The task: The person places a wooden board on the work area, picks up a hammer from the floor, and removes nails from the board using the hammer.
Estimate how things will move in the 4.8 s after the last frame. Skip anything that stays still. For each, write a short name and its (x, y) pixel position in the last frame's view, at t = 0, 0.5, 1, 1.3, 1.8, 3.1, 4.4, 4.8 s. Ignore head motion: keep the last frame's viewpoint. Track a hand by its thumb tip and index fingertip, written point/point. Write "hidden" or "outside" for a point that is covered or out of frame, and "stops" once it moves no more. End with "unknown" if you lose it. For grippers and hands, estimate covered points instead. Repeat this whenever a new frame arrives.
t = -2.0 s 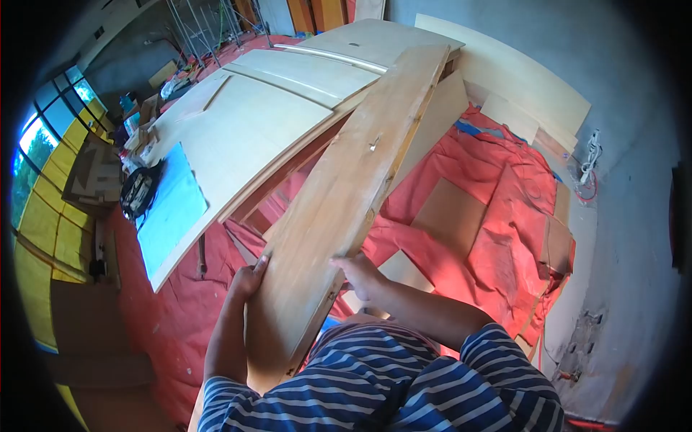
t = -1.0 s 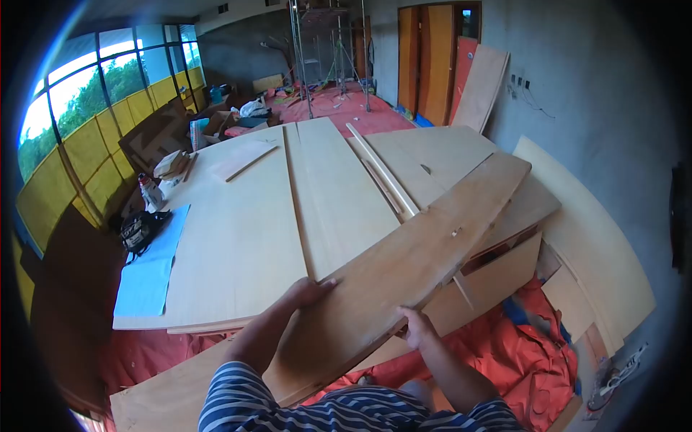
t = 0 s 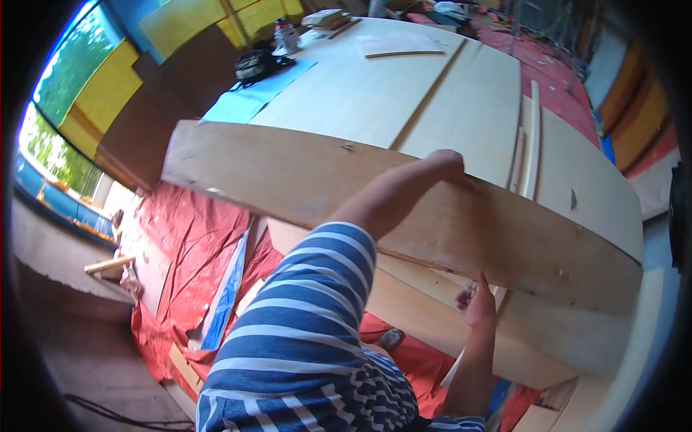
long light wooden board: (438, 216) (415, 209) (236, 159) stops
left hand: (477, 190)/(451, 175) (367, 266)/(358, 253) (249, 334)/(244, 342) (222, 328)/(222, 335) (173, 283)/(177, 289) (133, 196)/(134, 199) (168, 177)/(169, 176) (173, 182)/(174, 182)
right hand: (483, 272)/(464, 283) (457, 274)/(462, 283) (344, 286)/(357, 291) (266, 280)/(280, 275) (189, 237)/(199, 231) (173, 170)/(174, 173) (164, 147)/(164, 153) (155, 173)/(155, 174)

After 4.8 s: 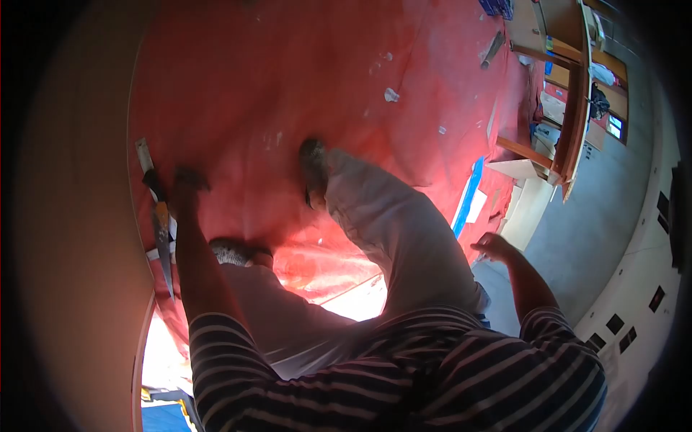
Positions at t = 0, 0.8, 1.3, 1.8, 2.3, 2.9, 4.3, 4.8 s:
long light wooden board: (572, 185) (572, 185) (572, 185) (572, 185) (572, 185) (572, 185) (565, 197) (564, 201)
claw hammer with wooden handle: (190, 184) (203, 366) (430, 315) (536, 196) (577, 208) (587, 187) (575, 211) (564, 223)
left hand: (195, 187)/(186, 184) (264, 373)/(224, 350) (438, 318)/(429, 323) (535, 202)/(531, 199) (578, 204)/(578, 202) (584, 186)/(586, 181) (575, 213)/(577, 209) (566, 223)/(567, 219)
right hand: (472, 247)/(479, 247) (463, 332)/(458, 339) (484, 309)/(475, 319) (486, 294)/(479, 301) (507, 264)/(500, 265) (559, 219)/(554, 217) (557, 207)/(554, 205) (558, 212)/(554, 209)

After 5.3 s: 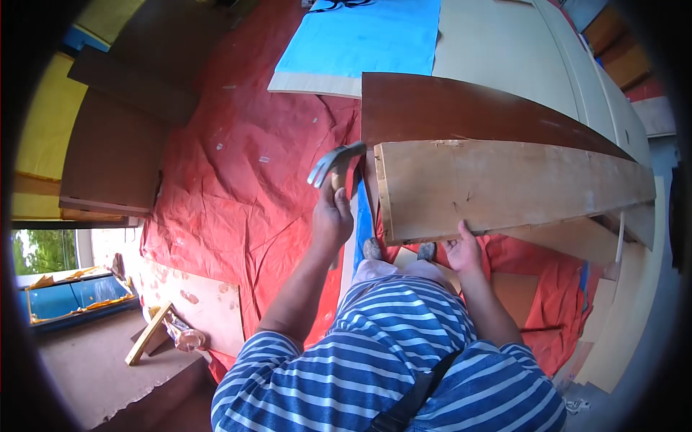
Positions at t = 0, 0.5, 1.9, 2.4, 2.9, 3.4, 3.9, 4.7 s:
claw hammer with wooden handle: (336, 189) (354, 179) (342, 172) (342, 187) (349, 148) (340, 158) (343, 161) (331, 124)
left hand: (342, 189)/(337, 176) (352, 180)/(348, 168) (354, 174)/(342, 143) (355, 183)/(340, 152) (352, 166)/(348, 137) (348, 165)/(352, 144) (342, 168)/(350, 151) (365, 156)/(372, 143)
right hand: (463, 222)/(456, 219) (463, 220)/(456, 217) (463, 221)/(454, 219) (461, 221)/(453, 219) (463, 222)/(454, 220) (462, 222)/(454, 221) (462, 221)/(455, 220) (372, 157)/(387, 132)

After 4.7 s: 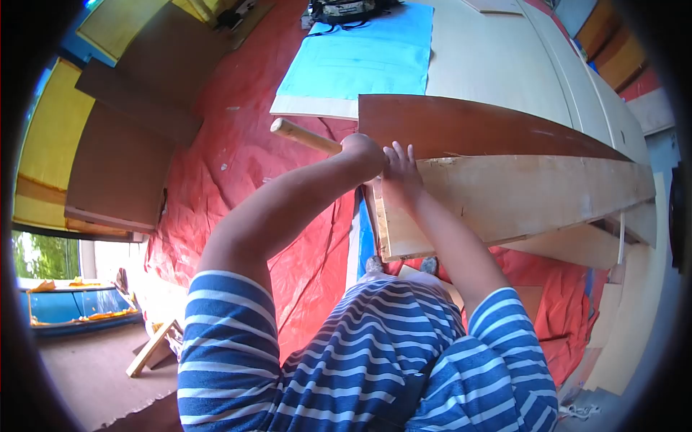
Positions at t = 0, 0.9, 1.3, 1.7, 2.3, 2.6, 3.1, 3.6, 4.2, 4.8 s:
long light wooden board: (524, 197) (529, 195) (516, 201) (516, 201) (520, 216) (520, 219) (513, 218) (517, 216) (546, 253) (548, 208)
claw hammer with wooden handle: (330, 146) (451, 130) (340, 265) (281, 293) (315, 252) (322, 253) (326, 282) (323, 193) (380, 224) (450, 198)
left hand: (362, 176)/(369, 163) (475, 133)/(471, 119) (350, 262)/(345, 246) (260, 280)/(267, 284) (329, 238)/(318, 242) (320, 243)/(314, 244) (316, 280)/(313, 281) (319, 154)/(325, 170) (379, 201)/(383, 207) (469, 181)/(447, 175)
right hand: (369, 176)/(382, 152) (415, 160)/(417, 144) (392, 242)/(389, 230) (358, 275)/(359, 249) (401, 270)/(398, 236) (398, 263)/(398, 233) (399, 261)/(397, 233) (400, 263)/(398, 235) (405, 289)/(414, 288) (465, 244)/(469, 221)

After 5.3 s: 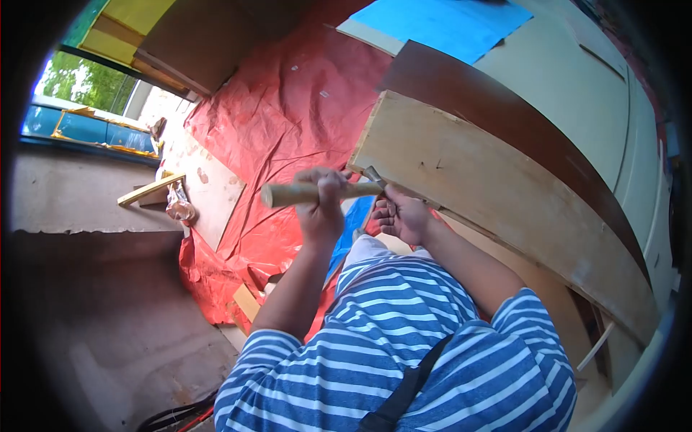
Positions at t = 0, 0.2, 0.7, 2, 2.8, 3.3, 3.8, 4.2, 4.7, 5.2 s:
claw hammer with wooden handle: (335, 191) (345, 229) (319, 225) (354, 229) (373, 227) (327, 228) (340, 253) (354, 247) (332, 203) (318, 200)
left hand: (333, 178)/(325, 176) (329, 257)/(342, 231) (332, 215)/(329, 215) (358, 208)/(356, 215) (382, 211)/(372, 211) (346, 230)/(338, 227) (348, 237)/(360, 236) (340, 272)/(339, 255) (326, 215)/(326, 200) (315, 213)/(312, 197)
right hand: (389, 184)/(379, 204) (384, 192)/(380, 202) (384, 196)/(412, 161) (464, 217)/(467, 183) (464, 216)/(466, 183) (466, 219)/(468, 183) (383, 233)/(403, 196) (396, 235)/(406, 222) (377, 205)/(393, 188) (364, 197)/(376, 181)

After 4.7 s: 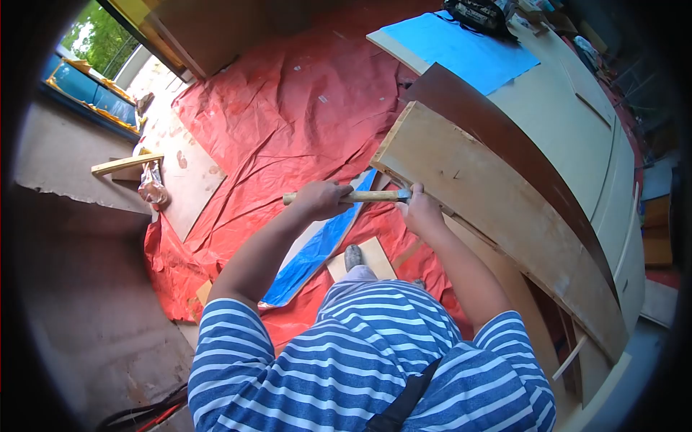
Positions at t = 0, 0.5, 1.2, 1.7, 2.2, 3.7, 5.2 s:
long light wooden board: (519, 221) (517, 217) (518, 219) (519, 215) (528, 220) (528, 220) (534, 221)
claw hammer with wooden handle: (355, 197) (342, 190) (365, 213) (407, 239) (384, 240) (363, 193) (402, 143)
left hand: (349, 207)/(348, 192) (338, 203)/(335, 187) (364, 235)/(364, 204) (422, 257)/(400, 232) (365, 276)/(374, 235) (340, 217)/(342, 198) (392, 140)/(396, 137)
right hand: (400, 204)/(416, 191) (390, 194)/(402, 181) (402, 186)/(398, 169) (403, 192)/(401, 173) (426, 190)/(417, 184) (437, 213)/(460, 188) (469, 209)/(474, 189)

